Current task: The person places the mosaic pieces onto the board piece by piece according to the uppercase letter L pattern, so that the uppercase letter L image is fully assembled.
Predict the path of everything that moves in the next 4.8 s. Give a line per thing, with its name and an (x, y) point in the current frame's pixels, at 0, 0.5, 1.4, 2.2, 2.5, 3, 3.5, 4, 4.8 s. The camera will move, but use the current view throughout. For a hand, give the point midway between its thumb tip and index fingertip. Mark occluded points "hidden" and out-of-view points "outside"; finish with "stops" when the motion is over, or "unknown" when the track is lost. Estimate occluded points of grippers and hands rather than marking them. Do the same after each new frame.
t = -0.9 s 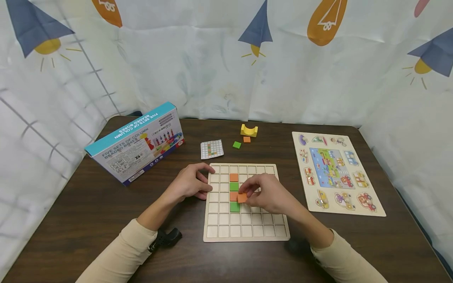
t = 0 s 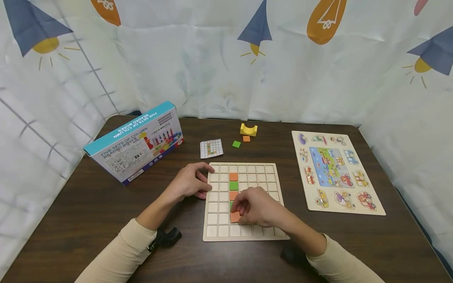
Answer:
green square mosaic tile: (236, 144) (236, 144) (236, 144) (236, 144) (236, 144) (236, 144) (235, 146) (238, 148) (241, 154)
right hand: (230, 221) (229, 223) (233, 191) (231, 145) (229, 143) (229, 144) (228, 146) (230, 148) (234, 155)

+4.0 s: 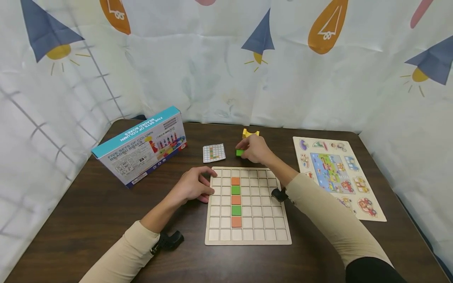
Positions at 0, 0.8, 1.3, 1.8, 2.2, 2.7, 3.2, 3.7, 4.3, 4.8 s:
green square mosaic tile: (240, 153) (243, 159) (245, 166) (246, 171) (247, 176) (247, 185) (248, 197) (249, 206) (249, 215) (248, 220)
right hand: (233, 153) (236, 160) (238, 167) (240, 173) (240, 179) (241, 188) (242, 200) (244, 210) (245, 219) (244, 224)

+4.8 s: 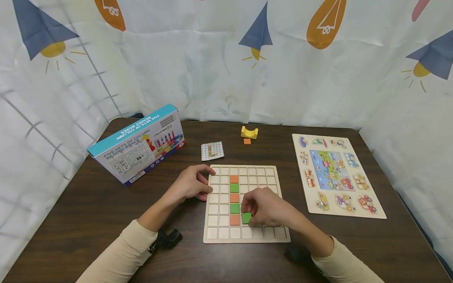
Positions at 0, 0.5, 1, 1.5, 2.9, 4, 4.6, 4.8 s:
right hand: (242, 222) (241, 224) (239, 224) (240, 208) (243, 142) stops

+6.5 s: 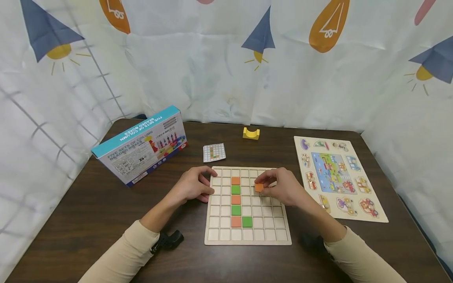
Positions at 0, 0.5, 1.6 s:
orange square mosaic tile: (259, 187) (260, 204) (259, 221)
right hand: (253, 190) (256, 207) (254, 225)

